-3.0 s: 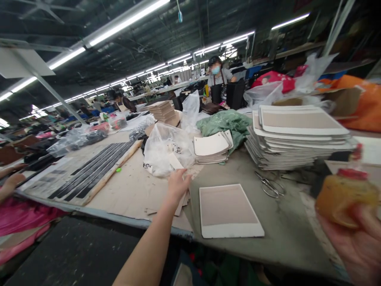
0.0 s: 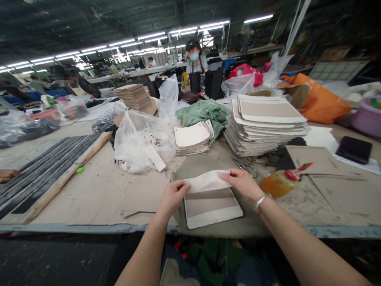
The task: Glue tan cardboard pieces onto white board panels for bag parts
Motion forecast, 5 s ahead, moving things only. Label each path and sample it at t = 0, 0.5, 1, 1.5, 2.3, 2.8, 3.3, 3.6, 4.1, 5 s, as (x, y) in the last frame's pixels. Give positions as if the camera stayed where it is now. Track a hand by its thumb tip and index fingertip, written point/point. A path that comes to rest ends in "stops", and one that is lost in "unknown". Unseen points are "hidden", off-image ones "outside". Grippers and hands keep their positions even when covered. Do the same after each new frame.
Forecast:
white fabric strip: (207, 183) (214, 191) (230, 212) (228, 212) (221, 201) (215, 198) (205, 183) (205, 183) stops
white fabric strip: (206, 180) (202, 178) (207, 198) (154, 167) (164, 186) stops
left hand: (190, 185)/(190, 191) (173, 170)/(176, 172) (212, 207)/(217, 191) (159, 161)/(146, 156) (212, 201)/(208, 201) (207, 202)/(202, 203) (189, 184)/(188, 186) (189, 182)/(187, 185) (199, 198)/(195, 188) (213, 207)/(199, 188)
right hand: (220, 175)/(222, 179) (221, 178)/(218, 179) (219, 196)/(219, 200) (222, 185)/(223, 188) (230, 174)/(232, 177) (227, 180)/(226, 181) (218, 176)/(215, 170) (217, 176)/(214, 170) (214, 186)/(211, 175) (206, 199)/(205, 184)

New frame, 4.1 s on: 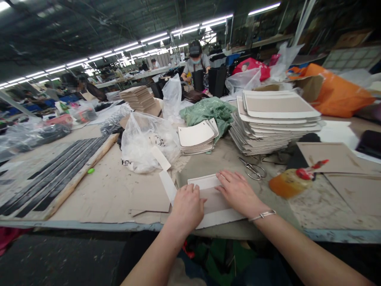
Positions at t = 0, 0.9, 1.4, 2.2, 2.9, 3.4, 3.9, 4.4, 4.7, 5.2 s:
white fabric strip: (206, 183) (206, 183) (206, 183) (206, 183) (206, 183) (206, 183) (206, 183) (211, 181) (211, 181) (211, 177)
left hand: (204, 198)/(200, 188) (218, 207)/(204, 188) (217, 210)/(205, 189) (217, 211)/(205, 189) (218, 211)/(206, 190) (218, 211)/(206, 190) (215, 210)/(206, 190) (201, 187)/(200, 186) (193, 180)/(189, 174) (194, 174)/(198, 174)
right hand: (219, 185)/(216, 175) (212, 199)/(210, 184) (211, 199)/(211, 183) (212, 197)/(214, 180) unknown

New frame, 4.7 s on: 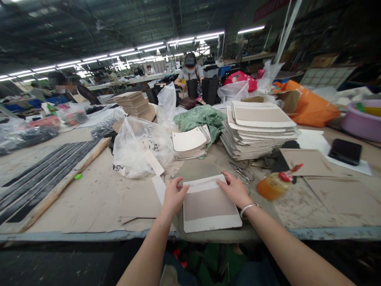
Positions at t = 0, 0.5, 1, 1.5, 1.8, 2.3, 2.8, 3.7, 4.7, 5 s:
white board panel with tan facing: (210, 203) (208, 198) (209, 200) (205, 197) (208, 195) (260, 102) (261, 113) stops
white fabric strip: (204, 185) (203, 181) (204, 182) (196, 175) (200, 172) (259, 83) hidden hidden hidden hidden
white board panel with two slots: (189, 140) (189, 140) (189, 140) (189, 140) (189, 140) (189, 140) (188, 141) (206, 191) (213, 211) (213, 211)
tan cardboard piece: (305, 162) (305, 162) (305, 162) (305, 162) (305, 162) (305, 162) (305, 162) (305, 162) (310, 160) (313, 158)
left hand: (187, 185)/(182, 179) (187, 179)/(191, 179) (185, 178)/(188, 180) (179, 176)/(188, 176) (169, 173)/(181, 168) (172, 176)/(174, 175) (152, 173)/(152, 173) (117, 171)/(117, 171) (181, 181)/(177, 179) (182, 181)/(179, 179)
right hand: (219, 180)/(221, 172) (225, 175)/(221, 175) (224, 176)/(219, 176) (224, 182)/(220, 180) (234, 182)/(234, 168) (287, 87)/(291, 87) (197, 148)/(191, 139) (220, 209)/(207, 201) (302, 174)/(298, 169) (306, 169)/(305, 171)

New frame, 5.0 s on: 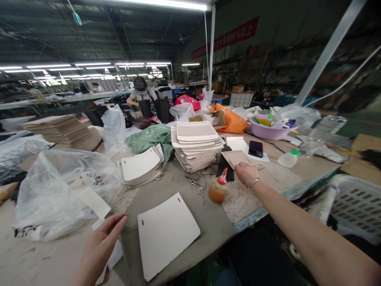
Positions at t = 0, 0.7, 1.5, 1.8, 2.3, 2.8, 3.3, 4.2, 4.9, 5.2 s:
tan cardboard piece: (238, 160) (228, 200) (129, 215) (146, 216) (161, 226) (167, 227) stops
left hand: (128, 219)/(127, 216) (144, 242)/(153, 238) (103, 233)/(104, 237) (112, 235)/(109, 241) (136, 233)/(131, 241) (143, 237)/(141, 244) (143, 234)/(141, 245) (143, 233)/(141, 244) (143, 234)/(142, 243) (143, 233)/(142, 240)
right hand: (236, 169)/(237, 170) (264, 220)/(269, 219) (181, 205)/(179, 199) (180, 191)/(178, 188) (183, 205)/(181, 204) (186, 207)/(185, 208) stops

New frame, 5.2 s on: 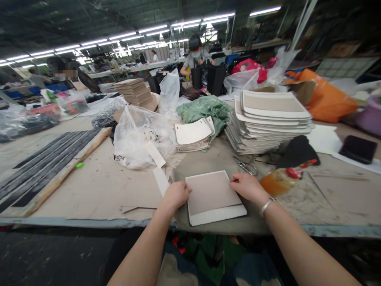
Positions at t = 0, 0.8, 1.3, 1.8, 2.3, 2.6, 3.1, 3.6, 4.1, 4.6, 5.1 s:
left hand: (190, 189)/(188, 194) (190, 188)/(187, 191) (191, 189)/(187, 196) (190, 188)/(187, 194) (190, 188)/(187, 192) (190, 188)/(185, 192) (190, 188)/(186, 190) (193, 186)/(187, 183) (214, 204)/(205, 182) (211, 206)/(204, 185) (218, 223)/(217, 206)
right hand: (234, 184)/(232, 186) (234, 184)/(233, 187) (233, 183)/(233, 187) (233, 183)/(232, 187) (233, 182)/(231, 185) (231, 183)/(231, 186) (204, 196)/(202, 179) (212, 192)/(216, 174) (215, 191)/(216, 175) (269, 196)/(266, 186) (263, 184)/(289, 176)

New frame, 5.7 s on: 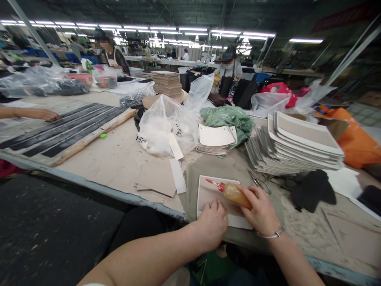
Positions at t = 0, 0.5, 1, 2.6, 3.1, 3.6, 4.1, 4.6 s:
glue bottle with red nozzle: (236, 194) (228, 193) (239, 197) (290, 199) (298, 203) (308, 209) stops
white fabric strip: (178, 176) (178, 176) (178, 176) (178, 176) (178, 175) (208, 175) (222, 204) (225, 188)
left hand: (226, 228)/(226, 210) (228, 228)/(225, 212) (227, 230)/(225, 212) (219, 192)/(216, 185) (180, 172)/(173, 169) (204, 169)/(199, 170) (222, 188)/(210, 162) (212, 186)/(211, 189)
right hand: (244, 201)/(237, 186) (237, 199)/(226, 187) (247, 202)/(236, 193) (292, 202)/(297, 190) unknown

